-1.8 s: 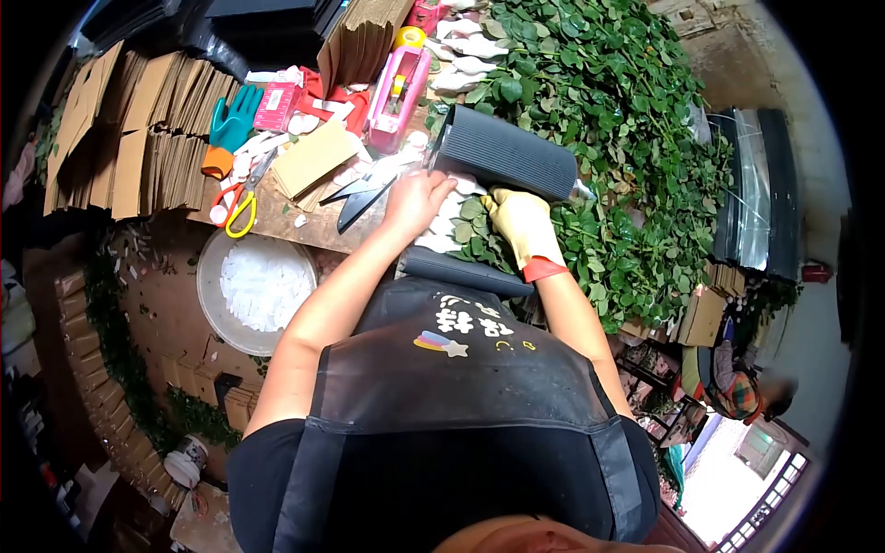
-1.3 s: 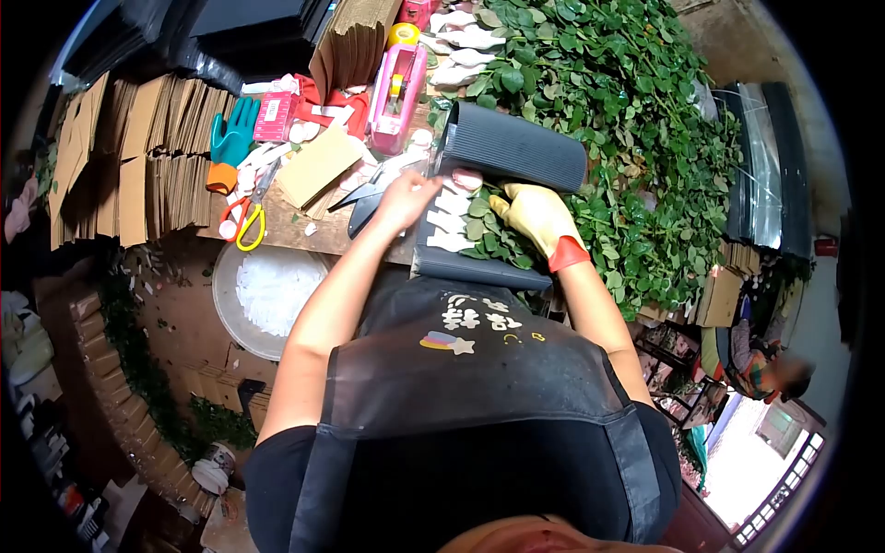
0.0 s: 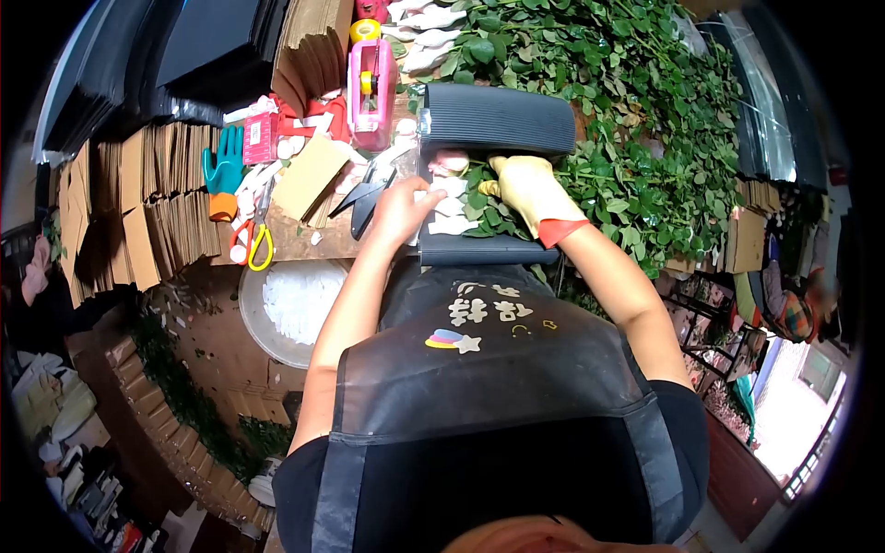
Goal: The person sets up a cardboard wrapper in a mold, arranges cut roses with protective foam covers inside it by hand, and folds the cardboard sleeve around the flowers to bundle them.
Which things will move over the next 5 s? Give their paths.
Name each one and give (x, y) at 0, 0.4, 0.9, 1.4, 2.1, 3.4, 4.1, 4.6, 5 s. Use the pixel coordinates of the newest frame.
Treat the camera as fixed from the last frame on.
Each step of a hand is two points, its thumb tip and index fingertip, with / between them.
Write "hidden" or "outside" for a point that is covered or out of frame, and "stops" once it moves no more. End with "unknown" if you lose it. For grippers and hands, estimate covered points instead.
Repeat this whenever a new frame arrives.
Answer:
bunch of pink roses: (498, 207) (496, 205) (491, 192) (489, 189) (488, 185) (493, 194) (490, 199) (482, 208) (510, 198)
white foam bud covers: (447, 200) (436, 189) (414, 250) (401, 264) (273, 307) hidden hidden hidden hidden
left hand: (438, 193)/(421, 196) (406, 182)/(407, 189) (440, 203)/(425, 212) (439, 229)/(420, 233) (308, 277)/(297, 276) (456, 203)/(441, 184) (457, 185)/(432, 171) stops
right hand: (485, 188)/(498, 170) (484, 185)/(500, 170) (479, 209)/(482, 200) (479, 229)/(481, 215) (468, 226)/(473, 222) (473, 201)/(477, 196) (476, 182)/(480, 177) (469, 180)/(460, 165) (572, 115)/(559, 100)

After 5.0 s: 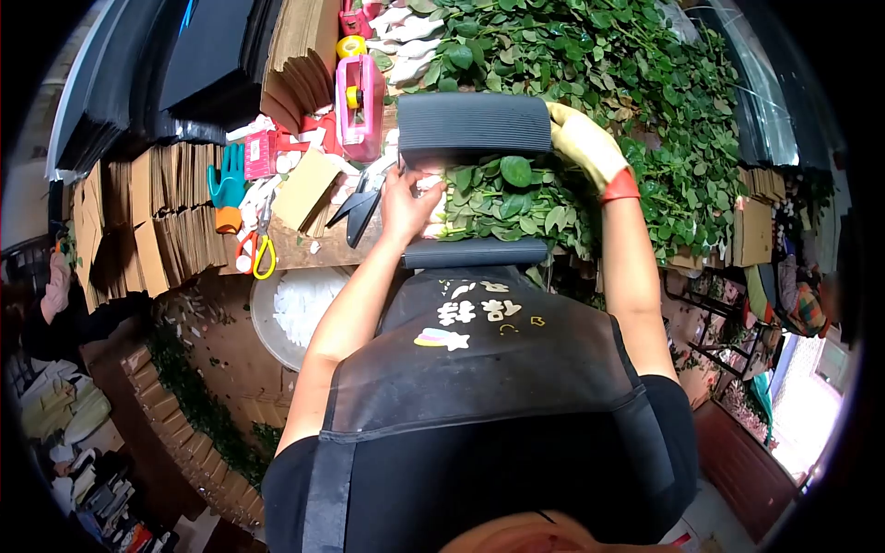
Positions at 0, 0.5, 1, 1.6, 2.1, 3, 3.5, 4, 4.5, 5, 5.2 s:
black corrugated wrapper: (474, 127) (464, 208) (479, 207) (482, 172) (486, 167) (482, 162) (497, 179) (497, 171) (490, 151) (487, 150) (483, 146)
small brown cardboard piece: (306, 188) (306, 188) (306, 188) (295, 198) (392, 191) (446, 197) (449, 205) (447, 205) (448, 183) stops
small brown cardboard piece: hidden hidden hidden hidden (342, 202) (356, 217) stops
leafy cut rose: hidden hidden hidden hidden hidden hidden hidden outside (559, 208) (538, 214) (529, 216)
left hand: (442, 188)/(423, 177) (410, 203)/(405, 191) (464, 230)/(478, 184) (462, 214)/(483, 186) (464, 219)/(474, 176) (440, 221)/(445, 201) (443, 228)/(444, 202) (444, 227)/(444, 205) (449, 242)/(451, 196) (447, 239)/(447, 220) (446, 239)/(445, 220)
right hand: (548, 111)/(536, 98) (488, 217)/(477, 177) (470, 271)/(460, 240) (301, 187)/(288, 173) (404, 214)/(394, 191) (462, 220)/(493, 222) (485, 63)/(471, 64) (581, 5)/outside (634, 234)/(620, 215) outside outside

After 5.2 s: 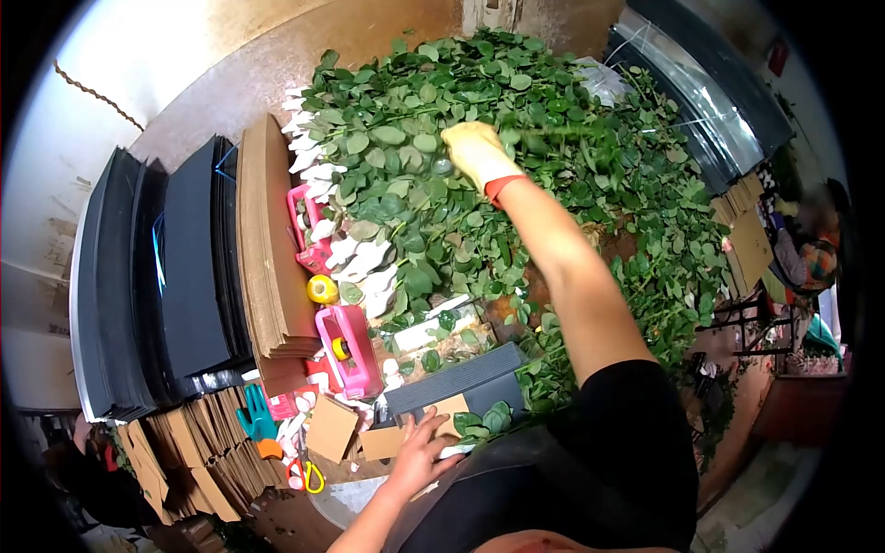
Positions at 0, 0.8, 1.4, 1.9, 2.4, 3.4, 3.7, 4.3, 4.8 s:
leafy cut rose: (449, 141) (503, 247) (550, 395) (545, 397) (545, 397) hidden hidden hidden hidden
leafy cut rose: hidden hidden hidden (488, 217) (520, 241) (545, 401) (545, 401) hidden hidden
leafy cut rose: hidden hidden hidden hidden hidden (474, 228) (516, 306) (538, 360) (532, 360)
left hand: (460, 457)/(454, 443) (460, 457)/(456, 442) (462, 457)/(454, 425) (457, 444)/(453, 428) (458, 443)/(455, 434) (454, 425)/(444, 420) (450, 423)/(443, 412) (449, 423)/(435, 399) (451, 420)/(440, 401)
right hand: (456, 142)/(451, 135) (551, 241)/(537, 231) (590, 394)/(576, 375) (498, 242)/(496, 231) (590, 255)/(587, 248) (502, 240)/(488, 226) (588, 314)/(565, 312) (585, 363)/(570, 352) (555, 330)/(550, 309)

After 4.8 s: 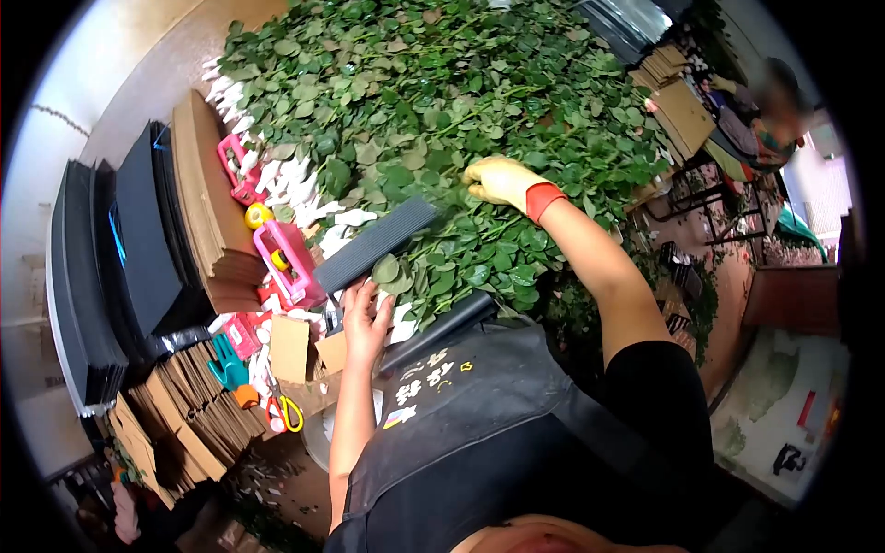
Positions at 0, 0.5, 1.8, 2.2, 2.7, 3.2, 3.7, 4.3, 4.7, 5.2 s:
leafy cut rose: (456, 187) (444, 156) (431, 226) (444, 223) (448, 226) hidden hidden hidden hidden hidden
white foam bud covers: hidden hidden (366, 280) (320, 308) (363, 292) (294, 325) (381, 303) (387, 320) (356, 376) (390, 374)
left hand: (390, 300)/(376, 282) (391, 299)/(368, 278) (364, 286)/(362, 296) (327, 325)/(336, 332) (354, 294)/(363, 302) (291, 336)/(298, 340) (374, 307)/(375, 314) (384, 322)/(382, 330) (346, 353)/(351, 360) (376, 333)/(382, 345)
right hand: (474, 192)/(466, 176) (484, 172)/(469, 159) (387, 275)/(395, 262) (388, 272)/(396, 261) (391, 276)/(401, 262) (391, 276)/(398, 260) (403, 287)/(405, 266) (414, 306)/(416, 296) (407, 314)/(408, 302) (417, 326)/(415, 315)

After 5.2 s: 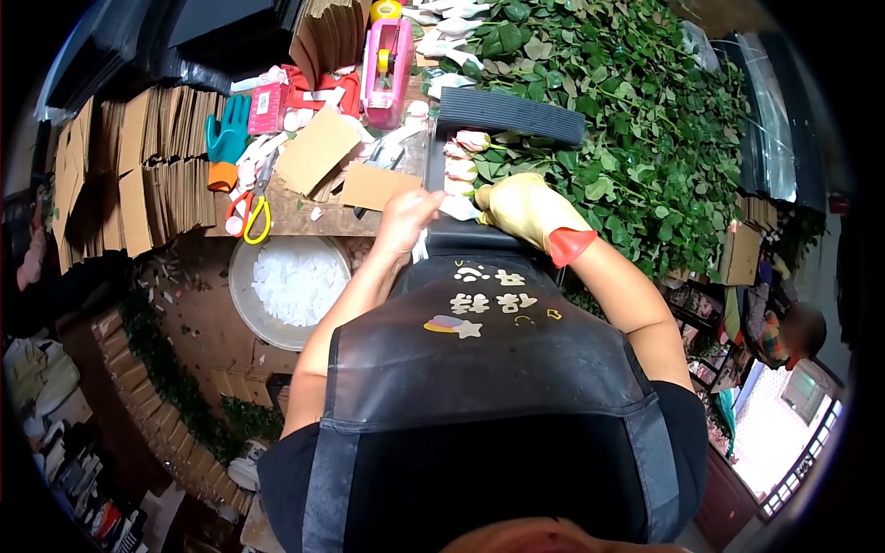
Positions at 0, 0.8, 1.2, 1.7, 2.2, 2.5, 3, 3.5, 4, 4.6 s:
black corrugated wrapper: (512, 118) (512, 118) (512, 118) (512, 118) (512, 118) (512, 118) (512, 118) (512, 118) (498, 243) (505, 257)
left hand: (438, 195)/(432, 211) (462, 219)/(440, 154) (462, 218)/(451, 158) (465, 201)/(454, 159) (468, 185)/(458, 164) (467, 181)/(449, 152) (466, 168)/(450, 150) stops
right hand: (491, 218)/(490, 208) (491, 204)/(491, 198) (476, 199)/(482, 196) (486, 198)/(490, 195) (486, 177)/(492, 168) (486, 163)/(487, 147) (503, 154)/(488, 138) (491, 157)/(491, 147) (577, 271)/(568, 274) (590, 262)/(581, 266)

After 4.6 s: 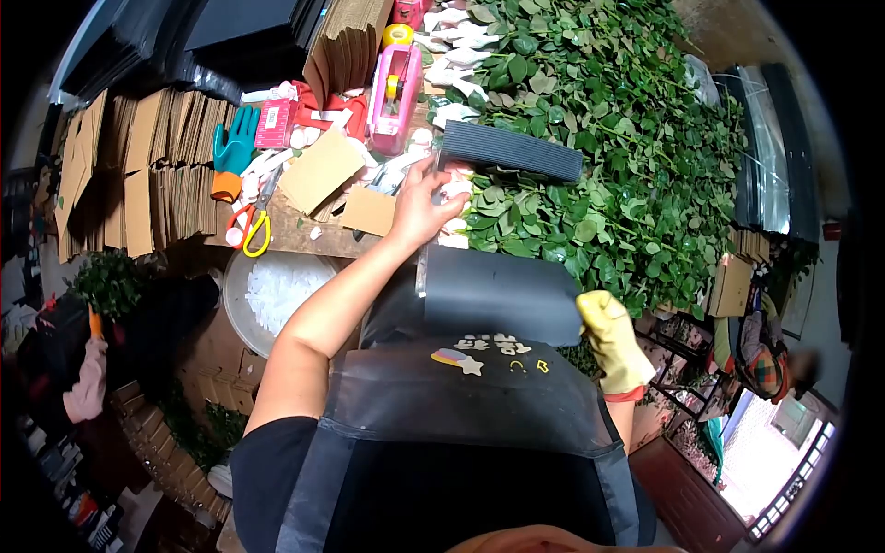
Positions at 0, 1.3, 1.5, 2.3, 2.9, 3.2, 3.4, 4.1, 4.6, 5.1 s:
black corrugated wrapper: (498, 288) (498, 189) (524, 186) (518, 184) (514, 215) (517, 202) (516, 203) (517, 187) stops
small brown cardboard piece: (368, 212) (368, 212) (364, 212) (477, 212) (463, 211) (457, 213) (459, 213) (460, 199) (455, 207) (455, 211)
leafy cut rose: hidden hidden hidden hidden hidden (586, 115) (612, 106) (569, 264) stops
leafy cut rose: hidden hidden hidden hidden hidden hidden hidden hidden (604, 97) (630, 74)
left hand: (463, 200)/(448, 181) (481, 235)/(503, 190) (454, 193)/(487, 175) (484, 232)/(502, 204) (466, 225)/(470, 215) (466, 227)/(471, 215) (467, 227)/(471, 215) (462, 253)/(471, 227) stops
right hand: (580, 297)/(571, 300) (484, 235)/(500, 227) (394, 203)/(415, 187) (494, 199)/(497, 210) (556, 150)/(553, 169) (602, 126)/(599, 123) (649, 131)/(645, 113) (636, 215)/(625, 199) (630, 111)/(630, 102) (669, 97)/(670, 84)

